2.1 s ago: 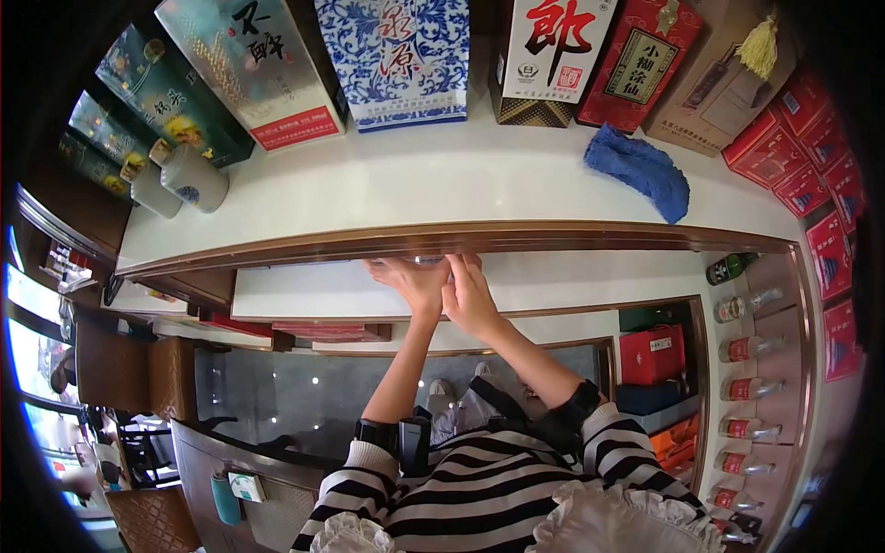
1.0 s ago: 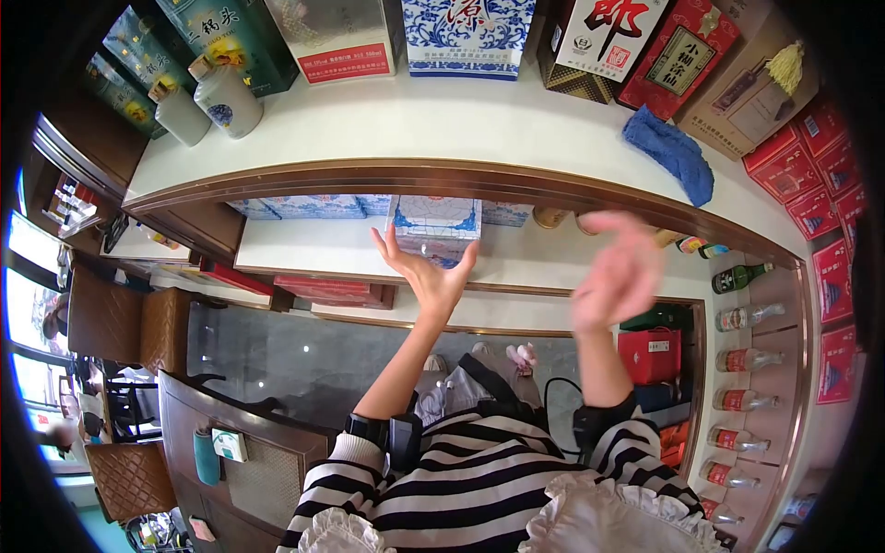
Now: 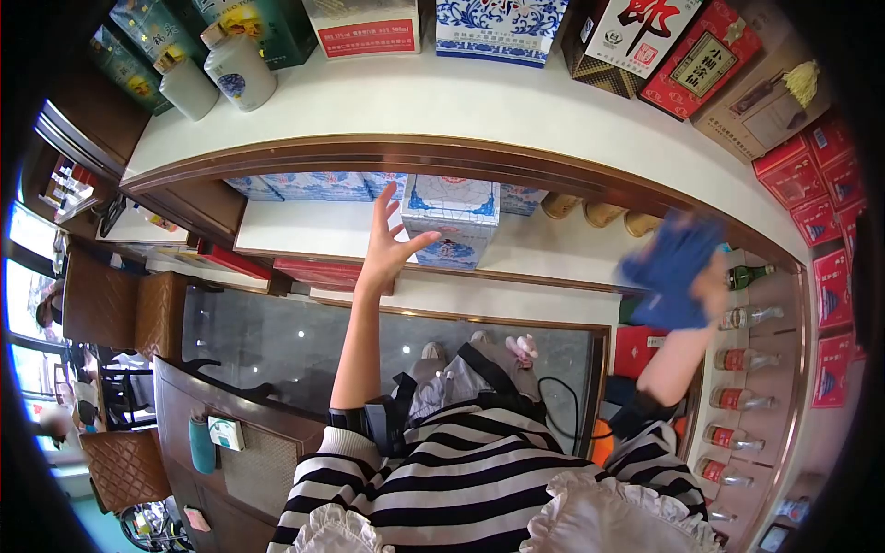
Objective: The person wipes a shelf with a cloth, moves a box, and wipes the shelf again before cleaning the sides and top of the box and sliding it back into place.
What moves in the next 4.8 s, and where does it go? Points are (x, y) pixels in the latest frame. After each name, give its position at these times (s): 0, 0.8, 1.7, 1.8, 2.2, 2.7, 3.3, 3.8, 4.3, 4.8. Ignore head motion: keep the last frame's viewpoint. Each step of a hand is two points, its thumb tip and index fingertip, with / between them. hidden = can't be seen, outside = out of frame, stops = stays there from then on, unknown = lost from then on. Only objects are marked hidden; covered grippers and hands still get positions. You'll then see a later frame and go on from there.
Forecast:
blue cloth: (672, 270) hidden hidden hidden (454, 258) (456, 244) (458, 226) (436, 224) (416, 223) hidden
left hand: (438, 236)/(393, 186) (444, 230)/(406, 178) stops
right hand: (694, 271)/(676, 219) (492, 165)/(499, 157) (481, 161)/(493, 157) (479, 165)/(487, 159) (470, 270)/(444, 248) (466, 163)/(482, 156) (468, 244)/(442, 218) (441, 156)/(448, 143) (435, 239)/(403, 216) (479, 170)/(480, 150)

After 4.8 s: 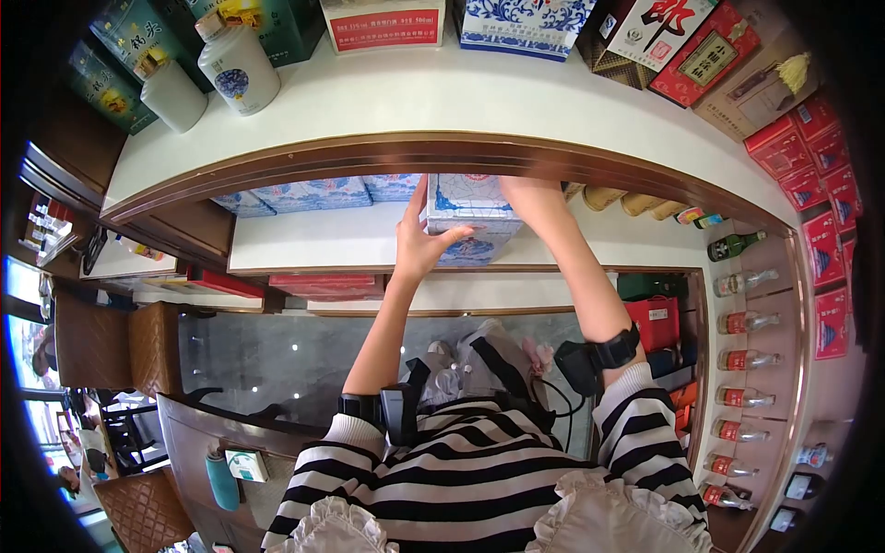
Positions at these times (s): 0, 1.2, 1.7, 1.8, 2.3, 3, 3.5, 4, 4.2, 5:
blue cloth: hidden hidden (536, 269) (561, 272) (590, 282) (585, 277) (526, 218) (501, 240) (515, 247) (512, 241)
blue-and-white patterned liquor box: (470, 217) (474, 218) (475, 217) (477, 217) (477, 217) (477, 217) (490, 218) stops
left hand: (471, 231)/(428, 178) (471, 230)/(428, 177) (471, 234)/(427, 178) (464, 229)/(418, 176) (447, 209)/(449, 186) (437, 214)/(432, 189) (483, 181)/(463, 165) (495, 186)/(471, 168) (488, 187)/(459, 169) (479, 183)/(465, 175)
right hand: (502, 165)/(501, 144) (499, 169)/(496, 156) (533, 281)/(521, 259) (557, 277)/(549, 256) (608, 264)/(594, 268) (603, 261)/(589, 261) (536, 187)/(533, 180) (506, 234)/(506, 220) (517, 239)/(514, 233) (515, 230)/(516, 225)

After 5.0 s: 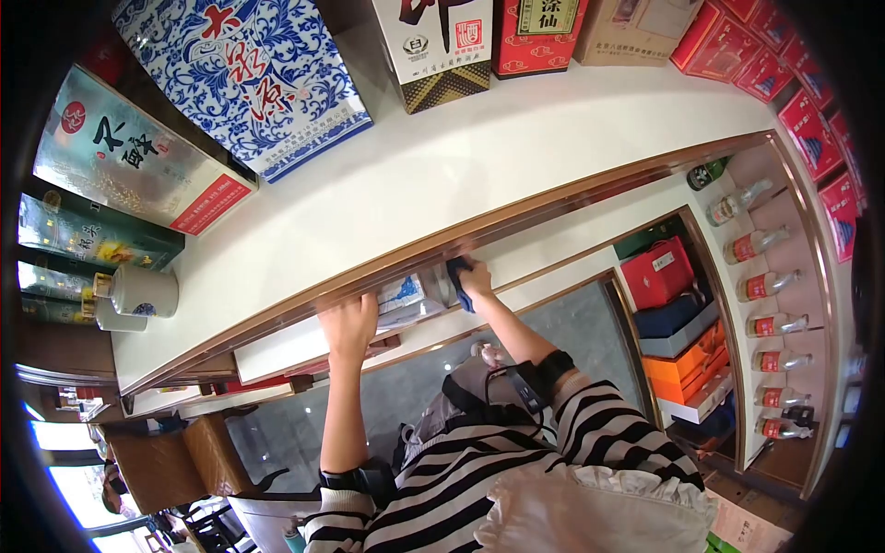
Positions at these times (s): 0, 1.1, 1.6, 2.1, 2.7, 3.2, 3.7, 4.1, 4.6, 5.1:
blue cloth: (459, 281) (432, 287) (441, 287) (428, 290) (464, 278) (437, 291) (431, 282) (448, 290) (434, 282) (450, 285)
right hand: (456, 270)/(459, 261) (432, 245)/(432, 246) (439, 276)/(439, 262) (421, 269)/(419, 260) (459, 271)/(461, 262) (441, 290)/(439, 270) (427, 245)/(427, 241) (445, 282)/(445, 273) (426, 249)/(430, 231) (449, 251)/(445, 246)

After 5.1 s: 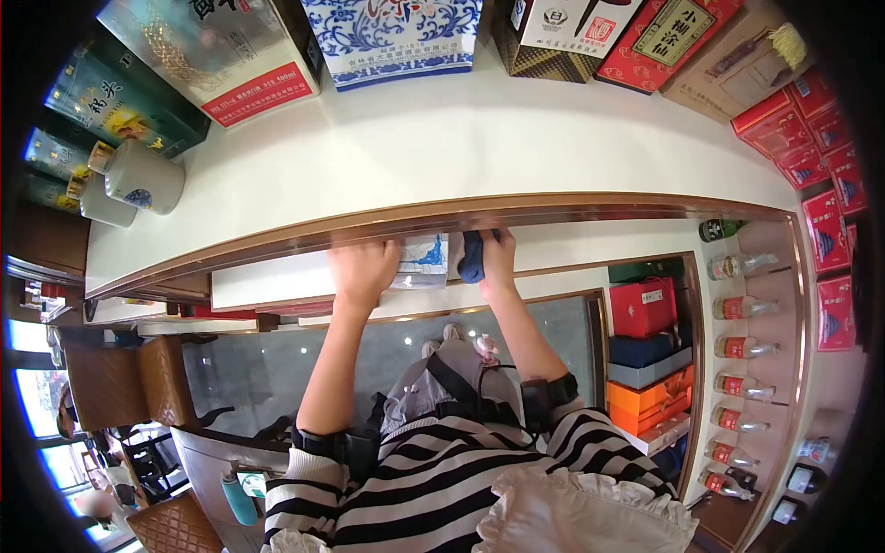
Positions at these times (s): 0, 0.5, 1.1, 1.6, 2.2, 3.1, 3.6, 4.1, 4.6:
blue cloth: (472, 257) (450, 266) (456, 259) (465, 279) (506, 295) (447, 323) (447, 310) (472, 279) (490, 264)
blue-and-white patterned liquor box: (419, 259) (421, 261) (420, 259) (417, 260) (401, 262) (404, 263) (411, 257) (422, 259) (426, 258)
left hand: (389, 235)/(381, 222) (394, 232)/(381, 221) (393, 232)/(380, 221) (393, 225)/(374, 207) (399, 278)/(370, 224) (399, 281)/(376, 232) (412, 282)/(373, 244) (414, 299)/(394, 243) (424, 285)/(401, 227)
right hand: (480, 223)/(476, 217) (455, 263)/(455, 249) (456, 247)/(459, 228) (465, 277)/(466, 264) (515, 289)/(506, 279) (454, 323)/(427, 290) (458, 308)/(441, 281) (482, 268)/(474, 242) (490, 253)/(478, 238)

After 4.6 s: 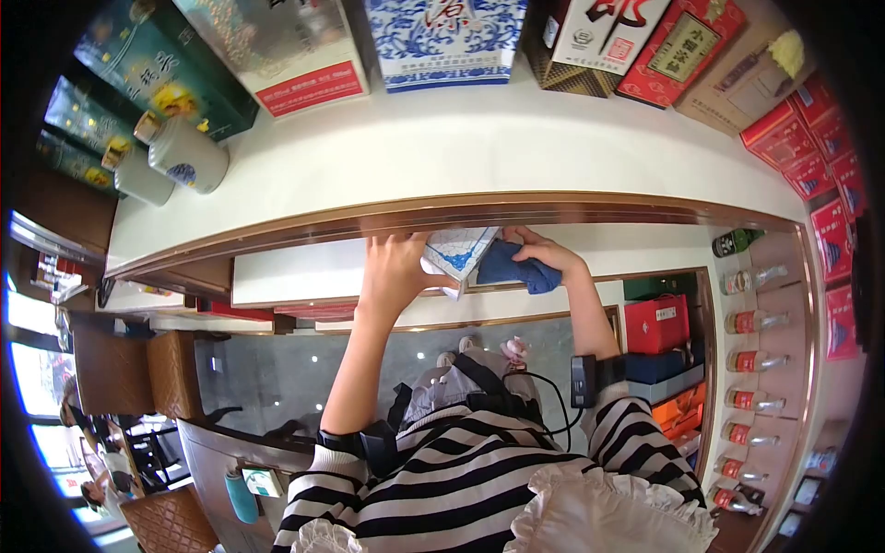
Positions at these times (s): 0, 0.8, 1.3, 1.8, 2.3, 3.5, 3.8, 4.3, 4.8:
blue cloth: (514, 267) (551, 255) (519, 248) (499, 265) (522, 249) (500, 258) (518, 253) (500, 279) (517, 256)
blue-and-white patterned liquor box: (455, 257) (472, 251) (487, 252) stops
left hand: (454, 281)/(435, 224) (476, 266)/(447, 221) (488, 264)/(461, 210) stops
right hand: (515, 256)/(504, 242) (566, 241)/(562, 226) (525, 213)/(522, 209) (499, 256)/(500, 243) (526, 221)/(522, 214) (500, 252)/(503, 238) (522, 238)/(519, 232) (504, 267)/(506, 255) (520, 238)/(522, 223)

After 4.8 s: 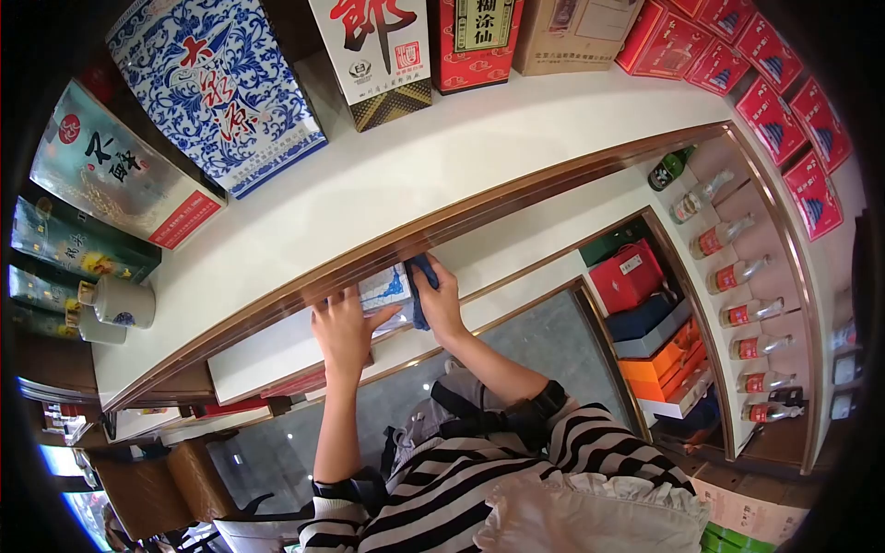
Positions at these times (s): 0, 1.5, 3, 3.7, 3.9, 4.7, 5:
blue cloth: (420, 286) (431, 281) (443, 272) (451, 286) (429, 280) (423, 279) (433, 305)
right hand: (416, 269)/(416, 253) (425, 261)/(422, 250) (439, 249)/(437, 240) (447, 279)/(448, 269) (425, 254)/(424, 242) (414, 260)/(411, 247) (426, 296)/(426, 283)

